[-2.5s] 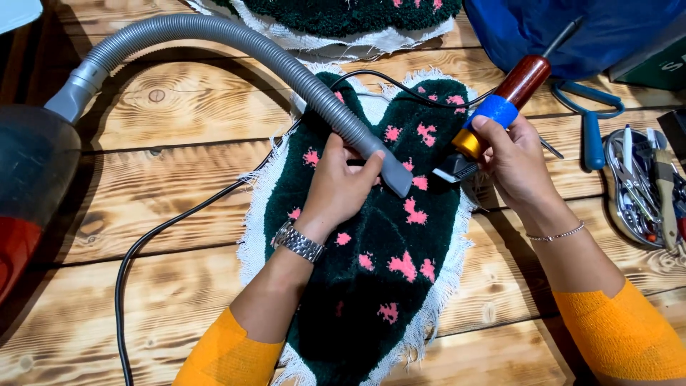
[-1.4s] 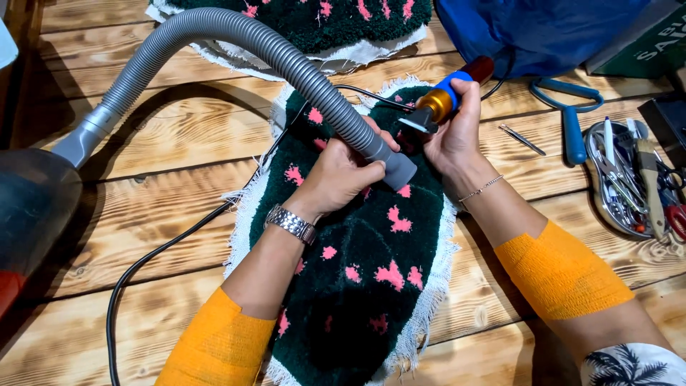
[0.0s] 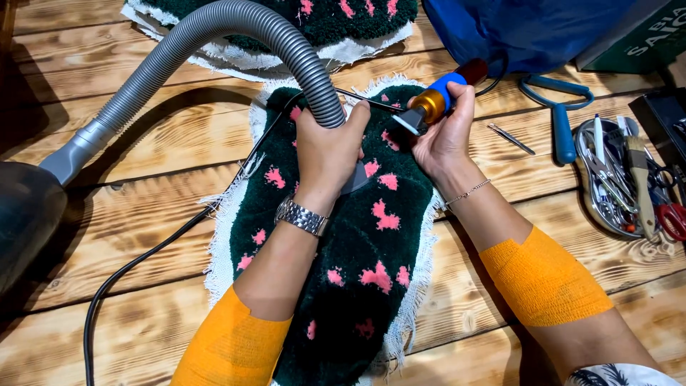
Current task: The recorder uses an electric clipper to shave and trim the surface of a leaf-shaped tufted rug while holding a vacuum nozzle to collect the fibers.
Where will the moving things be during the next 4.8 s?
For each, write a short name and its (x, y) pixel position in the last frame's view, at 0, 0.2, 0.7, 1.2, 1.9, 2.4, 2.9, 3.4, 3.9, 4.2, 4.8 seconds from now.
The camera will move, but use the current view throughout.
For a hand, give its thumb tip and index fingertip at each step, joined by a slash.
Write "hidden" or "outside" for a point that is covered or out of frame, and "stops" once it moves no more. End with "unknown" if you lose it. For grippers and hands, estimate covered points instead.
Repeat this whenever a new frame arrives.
grey vacuum hose with nozzle: (268, 26) (272, 36) (220, 55) (239, 68) (209, 69) (224, 75) (222, 70) stops
red electric clipper with blue tape: (446, 91) (445, 90) (446, 93) (444, 94) (441, 94) (450, 135) (446, 140) (440, 143) stops
left hand: (367, 101)/(352, 123) (369, 138)/(350, 134) (313, 160)/(314, 159) (380, 186)/(360, 173) (342, 180)/(328, 168) (342, 173)/(339, 168) (342, 175)/(334, 162) (334, 170)/(334, 159) stops
right hand: (456, 82)/(423, 92) (455, 81)/(427, 90) (456, 83)/(428, 92) (453, 83)/(425, 92) (444, 86)/(419, 96) (427, 142)/(437, 139) (419, 150)/(432, 141) (411, 151)/(424, 145) (412, 149)/(424, 148) (419, 150)/(425, 152) (414, 155)/(425, 147)

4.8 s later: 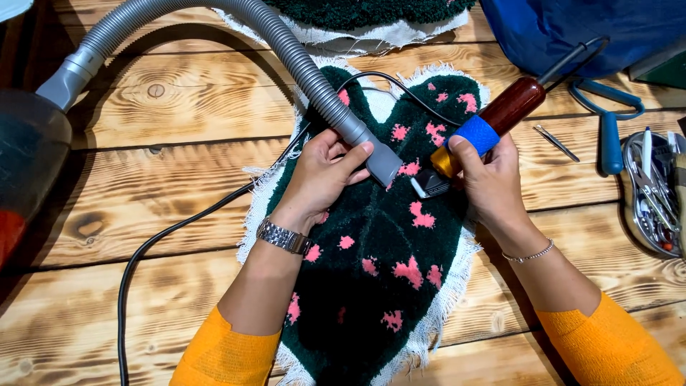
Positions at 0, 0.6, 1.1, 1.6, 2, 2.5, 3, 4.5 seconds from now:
red electric clipper with blue tape: (481, 132) (479, 125) (468, 124) (469, 122) (463, 122) (476, 120) (469, 123) (460, 120)
right hand: (453, 139)/(465, 132) (454, 130)/(462, 130) (441, 131)/(451, 128) (442, 128)/(453, 121) (438, 129)/(449, 122) (450, 125)/(460, 120) (441, 129)/(452, 127) (435, 130)/(446, 120)

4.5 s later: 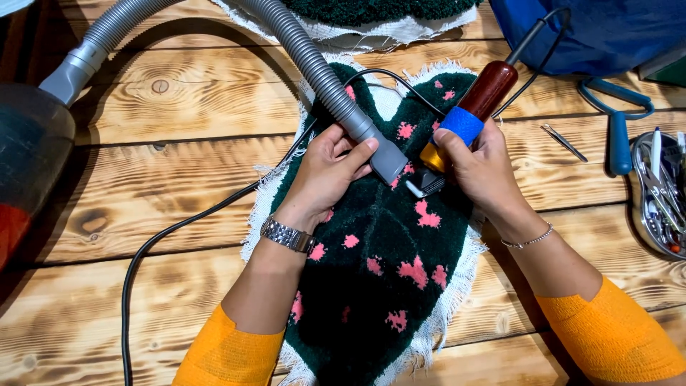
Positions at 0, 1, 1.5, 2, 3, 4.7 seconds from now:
red electric clipper with blue tape: (464, 122) (457, 124) (460, 119) (448, 122) (442, 124) (431, 132)
left hand: (372, 143)/(372, 131) (373, 144)/(372, 131) (372, 144)/(371, 132) (373, 144)/(372, 133) (371, 145)/(370, 135) (363, 155)/(365, 142)
right hand: (439, 132)/(450, 122) (433, 134)/(444, 122) (436, 130)/(448, 115) (424, 134)/(434, 123) (422, 137)/(429, 128) (412, 145)/(420, 132)

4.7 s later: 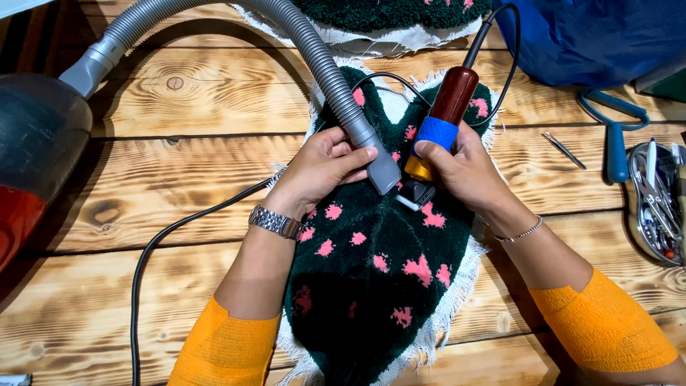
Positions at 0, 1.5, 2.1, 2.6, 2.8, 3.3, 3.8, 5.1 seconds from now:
red electric clipper with blue tape: (438, 132) (434, 136) (512, 121) (498, 136) (493, 137) (486, 137) (490, 133) (473, 147)
left hand: (371, 153)/(372, 141) (371, 151)/(372, 140) (390, 164)/(382, 150) (383, 159)/(377, 146) (380, 156)/(375, 144) (380, 152)/(375, 141) stops
right hand: (420, 144)/(427, 132) (414, 152)/(422, 134) (493, 129)/(501, 122) (473, 147)/(483, 138) (464, 148)/(480, 139) (460, 147)/(470, 142) (461, 145)/(470, 140) (447, 158)/(459, 144)

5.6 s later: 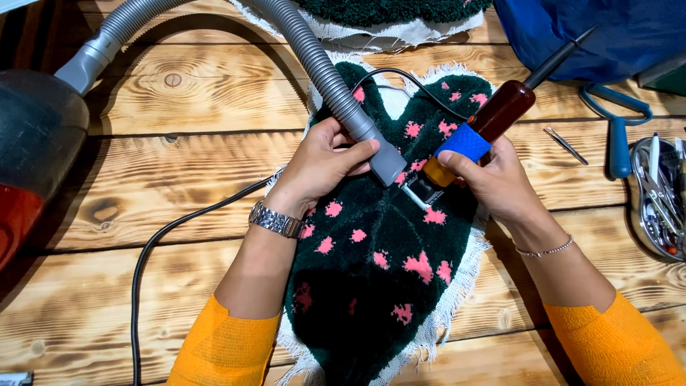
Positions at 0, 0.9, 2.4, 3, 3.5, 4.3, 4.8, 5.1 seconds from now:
red electric clipper with blue tape: (468, 144) (469, 153) (515, 125) (515, 130) (513, 117) (502, 133) (485, 143) (493, 141)
left hand: (375, 143)/(370, 131) (373, 142)/(369, 132) (387, 150)/(378, 137) (399, 153)/(391, 137) (401, 159)/(396, 131) (374, 146)/(366, 116) (367, 145)/(361, 127) (367, 145)/(362, 128)
right hand: (443, 155)/(454, 140) (440, 166)/(457, 153) (493, 130)/(501, 129) (499, 126)/(504, 127) (498, 109)/(495, 124) (481, 134)/(485, 135) (460, 149)/(476, 135) (469, 148)/(478, 139)

